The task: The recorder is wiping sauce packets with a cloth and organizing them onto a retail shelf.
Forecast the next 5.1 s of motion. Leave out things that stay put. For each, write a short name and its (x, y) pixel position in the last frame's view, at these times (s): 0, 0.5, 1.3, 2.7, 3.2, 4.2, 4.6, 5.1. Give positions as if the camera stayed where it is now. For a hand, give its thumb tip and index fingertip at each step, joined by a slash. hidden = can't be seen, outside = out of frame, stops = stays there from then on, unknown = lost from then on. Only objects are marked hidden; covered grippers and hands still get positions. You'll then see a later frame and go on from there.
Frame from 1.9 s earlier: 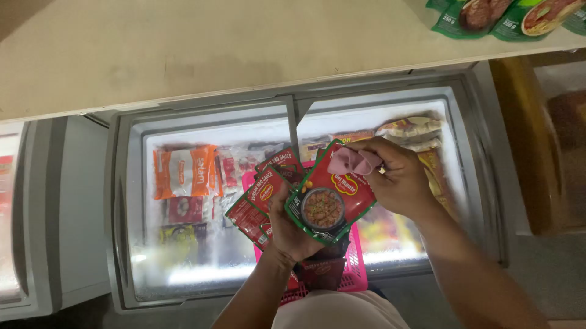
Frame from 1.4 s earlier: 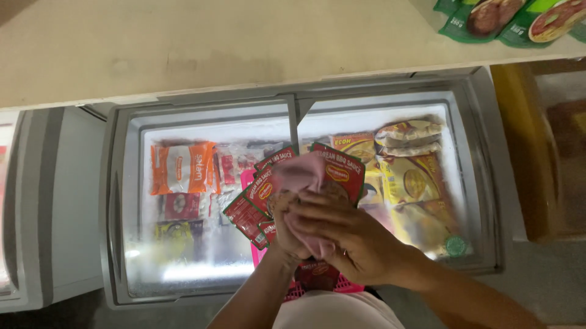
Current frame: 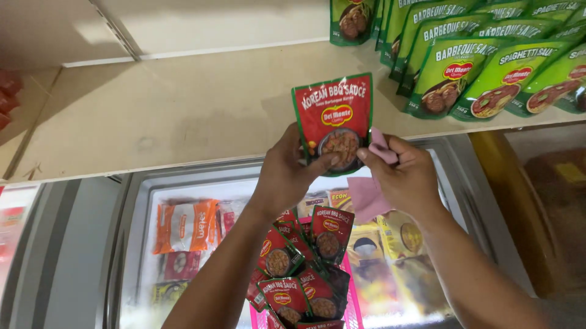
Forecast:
pink cloth: (371, 185) (370, 134) (350, 114) (352, 115) (351, 113) (360, 113) (343, 186) (337, 219)
red Korean BBQ sauce packet: (335, 125) (346, 84) (347, 35) (360, 22) (359, 21) (360, 28) (360, 28) hidden
red Korean BBQ sauce packet: (331, 233) (331, 233) (331, 233) (331, 233) (331, 233) (331, 233) (331, 233) (331, 209)
left hand: (333, 157)/(322, 126) (339, 117)/(318, 95) (340, 62)/(323, 45) (354, 54)/(322, 10) (350, 55)/(326, 19) (351, 76)/(322, 44) (331, 163)/(335, 151) (326, 225)/(322, 220)
right hand: (364, 154)/(368, 140) (367, 109)/(368, 93) (353, 121)/(356, 97) (354, 124)/(361, 110) (350, 118)/(360, 107) (358, 120)/(363, 109) (336, 184)/(341, 172) (334, 222)/(332, 206)

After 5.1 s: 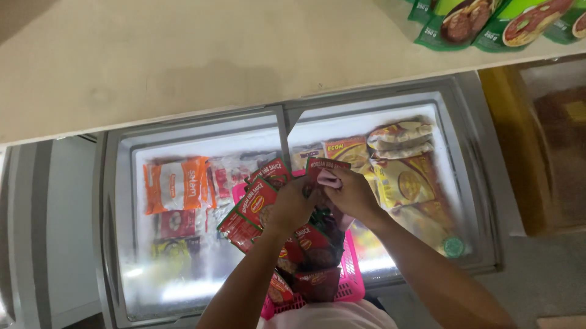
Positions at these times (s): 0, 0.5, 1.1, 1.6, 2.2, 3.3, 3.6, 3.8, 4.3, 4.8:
pink cloth: (331, 183) (346, 199) (348, 202) (310, 197) (304, 199) (335, 216) (338, 220) (333, 232) (334, 236) (336, 194)
red Korean BBQ sauce packet: (324, 178) (329, 179) (309, 206) (298, 205) (322, 202) (308, 193) (314, 190) (321, 187) (309, 191) (298, 205)
left hand: (319, 190)/(315, 184) (321, 184)/(306, 169) (312, 209)/(323, 202) (286, 199)/(310, 195) (282, 195)/(306, 190) (303, 227)/(267, 178) (295, 221)/(297, 184) (293, 215)/(294, 185) (289, 217)/(279, 194) (263, 208)/(285, 196)
right hand: (328, 186)/(325, 168) (337, 187)/(343, 185) (350, 175)/(338, 173) (299, 226)/(295, 203) (288, 274)/(287, 256) (331, 215)/(325, 198) (334, 218)/(331, 196) (337, 221)/(329, 203) (326, 228)/(329, 213) (358, 200)/(362, 171)

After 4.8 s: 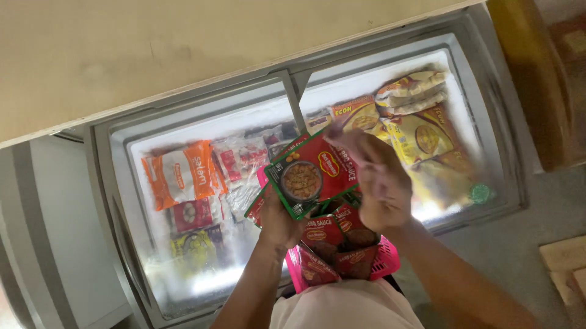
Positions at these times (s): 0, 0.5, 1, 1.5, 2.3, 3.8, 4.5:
pink cloth: (357, 157) (326, 118) (293, 209) (373, 217) (418, 135) hidden (383, 149)
red Korean BBQ sauce packet: (313, 174) (308, 171) (325, 152) (373, 156) (381, 149) (387, 179) (377, 194)
left hand: (278, 180)/(298, 166) (290, 175)/(309, 167) (298, 178)/(311, 166) (336, 171)/(354, 159) (372, 189)/(369, 157) (369, 187)/(374, 163) (327, 174)/(365, 148)
right hand: (381, 161)/(384, 130) (316, 185)/(307, 158) (323, 207)/(311, 180) (400, 211)/(389, 194) (414, 187)/(407, 157) (423, 155)/(402, 150) (400, 198)/(386, 170)

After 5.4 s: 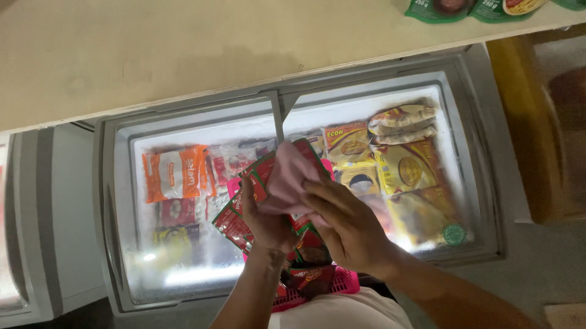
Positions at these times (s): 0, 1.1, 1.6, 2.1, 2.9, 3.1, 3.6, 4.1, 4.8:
pink cloth: (290, 178) hidden hidden (348, 147) (339, 178) (338, 178) (336, 181) (336, 185) (337, 187)
red Korean BBQ sauce packet: (288, 183) (347, 164) (357, 142) outside outside outside outside outside outside
left hand: (246, 180)/(291, 160) (320, 155)/(326, 141) (328, 124)/(317, 103) outside outside outside outside outside outside
right hand: (318, 219)/(309, 192) (376, 153)/(348, 149) (391, 135)/(369, 123) (382, 135)/(362, 134) (363, 159)/(347, 157) (362, 161)/(346, 160) (358, 164)/(344, 163) (357, 166)/(341, 166) (359, 171)/(344, 172)

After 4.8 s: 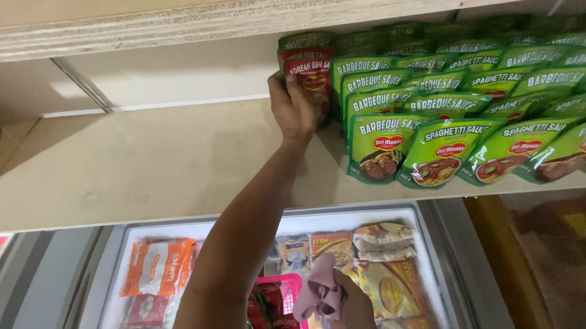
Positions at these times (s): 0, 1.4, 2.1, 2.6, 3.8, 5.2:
pink cloth: (319, 290) (297, 318) (291, 321) (289, 320) (321, 298) (292, 258)
red Korean BBQ sauce packet: (309, 87) (311, 82) (307, 124) stops
red Korean BBQ sauce packet: hidden hidden hidden hidden (293, 284) (293, 298)
left hand: (292, 75)/(289, 75) (320, 109)/(275, 80) (320, 130)/(275, 101) (326, 184)/(302, 146) (278, 268)/(280, 267) (277, 273)/(302, 273)
right hand: (341, 274)/(326, 274) (293, 328)/(305, 295) (295, 324)/(305, 307) (295, 315)/(310, 315) (311, 304)/(318, 281) (297, 302)/(294, 270)

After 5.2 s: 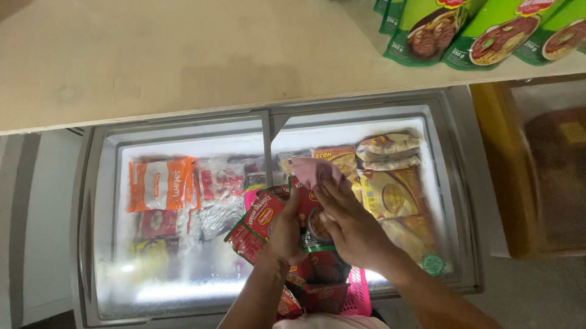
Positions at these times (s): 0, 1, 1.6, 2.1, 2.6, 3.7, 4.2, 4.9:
pink cloth: (316, 174) (352, 214) (347, 222) (339, 228) (344, 231) hidden hidden (341, 237)
red Korean BBQ sauce packet: (313, 215) (312, 190) (316, 178) (318, 189) (327, 192) (331, 218) (336, 220) (325, 208)
left hand: (295, 191)/(321, 191) (306, 192)/(324, 186) (314, 186)/(336, 177) (336, 209)/(306, 180) (308, 198)/(304, 167) (321, 204)/(320, 164) (334, 214)/(338, 173) (316, 214)/(303, 174)
right hand: (324, 217)/(319, 186) (333, 211)/(340, 183) (345, 200)/(344, 183) (345, 197)/(346, 192) (351, 198)/(353, 191) (337, 205)/(352, 216) (343, 205)/(346, 204) (339, 203)/(345, 207)

